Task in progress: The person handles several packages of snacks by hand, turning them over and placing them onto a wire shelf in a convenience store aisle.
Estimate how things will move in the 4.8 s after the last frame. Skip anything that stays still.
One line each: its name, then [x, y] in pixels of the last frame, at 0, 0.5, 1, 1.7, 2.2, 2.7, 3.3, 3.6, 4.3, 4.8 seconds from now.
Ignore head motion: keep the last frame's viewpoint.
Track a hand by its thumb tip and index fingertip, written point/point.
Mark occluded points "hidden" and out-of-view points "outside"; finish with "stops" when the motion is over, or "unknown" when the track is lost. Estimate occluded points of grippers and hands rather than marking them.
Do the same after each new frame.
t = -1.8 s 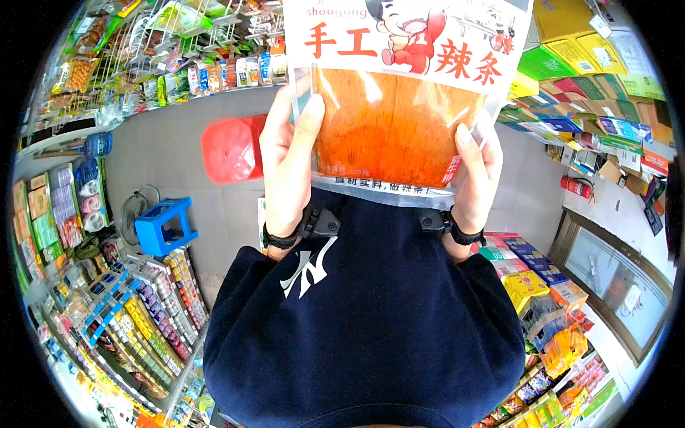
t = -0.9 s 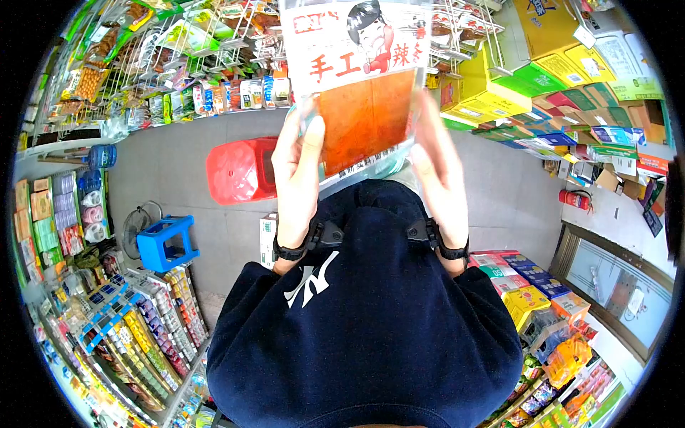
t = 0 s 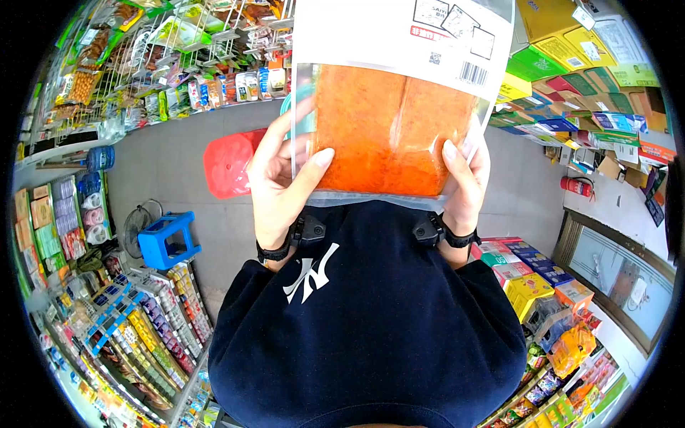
spicy strip snack pack with red lettering: [400, 77] [405, 84] [405, 85] [402, 82] [397, 90] [393, 104] [399, 111] [401, 107] [416, 89] [443, 110]
left hand: [328, 152]/[306, 101] [326, 159]/[306, 106] [320, 157]/[300, 110] [321, 146]/[301, 98] [318, 144]/[301, 102] [320, 150]/[306, 118] [324, 158]/[310, 126] [330, 160]/[318, 127] [403, 213]/[428, 178] [343, 173]/[356, 148]

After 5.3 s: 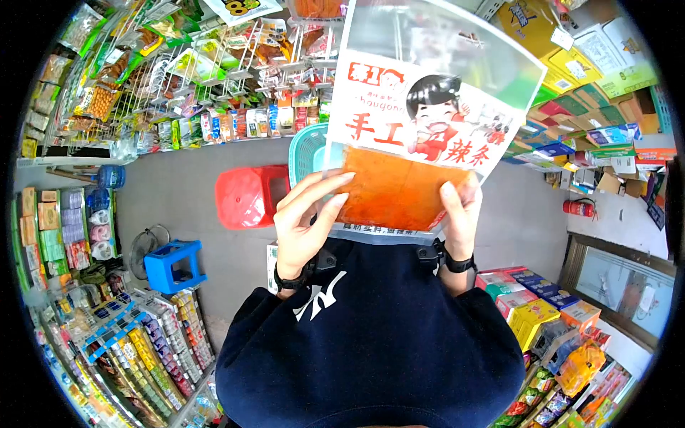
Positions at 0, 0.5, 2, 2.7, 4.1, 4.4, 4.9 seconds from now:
spicy strip snack pack with red lettering: [417, 141] [388, 108] [411, 37] [404, 30] [396, 1] outside outside
left hand: [342, 196]/[346, 176] [326, 173]/[322, 152] unknown
right hand: [442, 187]/[444, 165] [409, 189]/[416, 149] [439, 84]/[442, 67] [434, 69]/[433, 53] [421, 37]/[422, 25] [418, 26]/[418, 15] [408, 17]/[405, 17]

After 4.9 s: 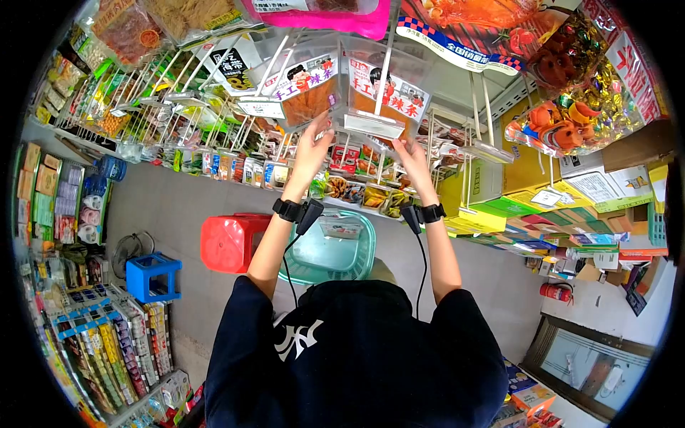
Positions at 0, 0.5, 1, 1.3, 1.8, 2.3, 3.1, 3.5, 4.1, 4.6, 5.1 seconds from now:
spicy strip snack pack with red lettering: [383, 102] [381, 95] [379, 94] [380, 95] [382, 87] [391, 90] [400, 93] [398, 88] [394, 90] [396, 88] [382, 87]
spicy strip snack pack with purple lettering: [306, 88] [306, 85] [303, 88] [306, 89] [303, 83] [300, 81] [308, 77] [305, 77] [293, 83] [293, 82] [303, 86]
left hand: [332, 131]/[328, 111] [313, 128]/[295, 109] [311, 119]/[278, 93] [322, 124]/[283, 96] [317, 101]/[281, 74] [317, 96]/[281, 73] [277, 81]/[270, 74] [275, 88]/[273, 78] [258, 72]/[261, 76] [257, 70]/[260, 75] [274, 77]/[275, 79]
right hand: [393, 138]/[392, 133] [399, 119]/[399, 116] [404, 117]/[404, 110] [404, 113]/[404, 104] [410, 104]/[410, 103] [429, 104]/[429, 104] [436, 108]/[438, 105] [435, 103]/[439, 107] [428, 105]/[430, 109] [435, 108]/[441, 108] [401, 104]/[402, 103]

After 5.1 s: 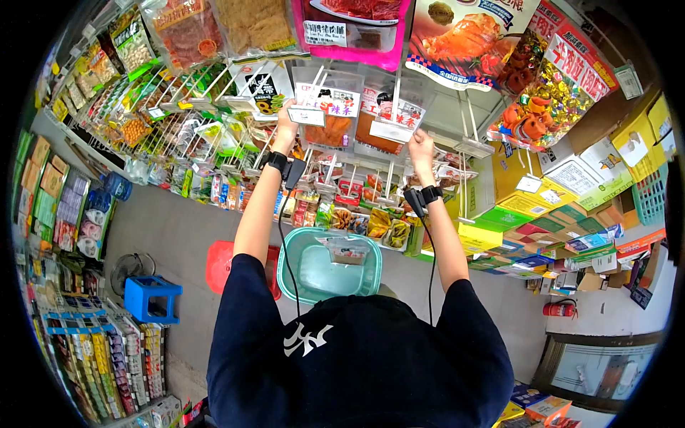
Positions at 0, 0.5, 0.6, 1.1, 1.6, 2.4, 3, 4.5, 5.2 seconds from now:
left hand: [303, 102]/[303, 104] [300, 105]/[299, 101] [297, 110]/[295, 99] [292, 134]/[292, 125] [293, 240]/[295, 236] [318, 289]/[318, 286] [343, 296]/[334, 286] [337, 295]/[325, 282] [330, 290]/[317, 284]
right hand: [405, 127]/[406, 127] [414, 124]/[413, 125] [415, 124]/[414, 123] [420, 148]/[417, 143] [394, 269]/[394, 263] [342, 291]/[343, 287] [366, 285]/[362, 283] [360, 252]/[360, 247] [350, 270]/[350, 269]

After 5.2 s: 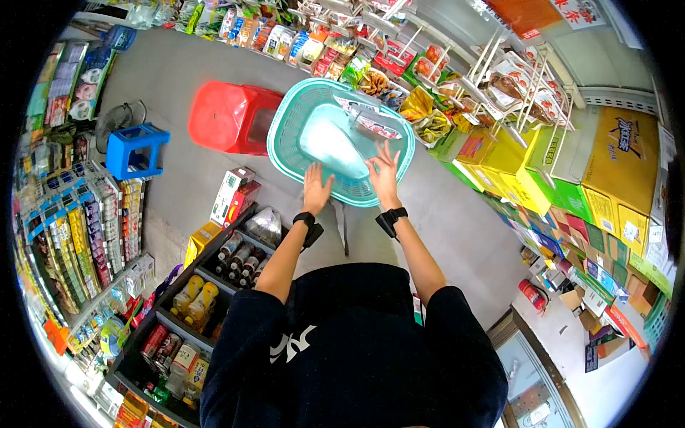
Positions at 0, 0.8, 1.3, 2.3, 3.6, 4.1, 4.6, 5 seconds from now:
spicy strip snack pack with red lettering: [371, 120] [373, 156] [447, 159] [471, 166] [470, 201] [456, 202] [453, 193] [466, 202]
left hand: [333, 174]/[319, 160] [344, 203]/[312, 138] [395, 248]/[395, 229] [400, 397]/[388, 369] [401, 401]/[380, 380] [391, 404]/[367, 386] unknown
right hand: [370, 159]/[370, 158] [445, 210]/[430, 205] [613, 288]/[595, 278] [463, 371]/[518, 327] [449, 388]/[500, 355] [437, 386]/[489, 349] [435, 388]/[490, 353] [431, 394]/[477, 356]

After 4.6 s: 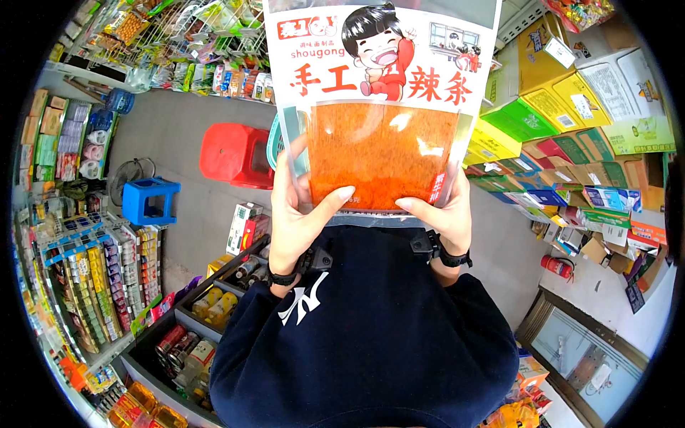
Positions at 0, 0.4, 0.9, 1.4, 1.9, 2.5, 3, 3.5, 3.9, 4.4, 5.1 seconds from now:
spicy strip snack pack with red lettering: [381, 103] [388, 98] [393, 91] [404, 92] [410, 95] [358, 68] [425, 80] [405, 102] [394, 115] [401, 121] [421, 118]
right hand: [402, 199]/[421, 139] [400, 205]/[410, 143] [401, 194]/[410, 141] [408, 192]/[417, 140] [427, 179]/[427, 148] [392, 150]/[403, 113] [419, 148]/[418, 121] [423, 183]/[434, 132] [415, 185]/[433, 132] [423, 184]/[437, 137] [437, 190]/[447, 148]

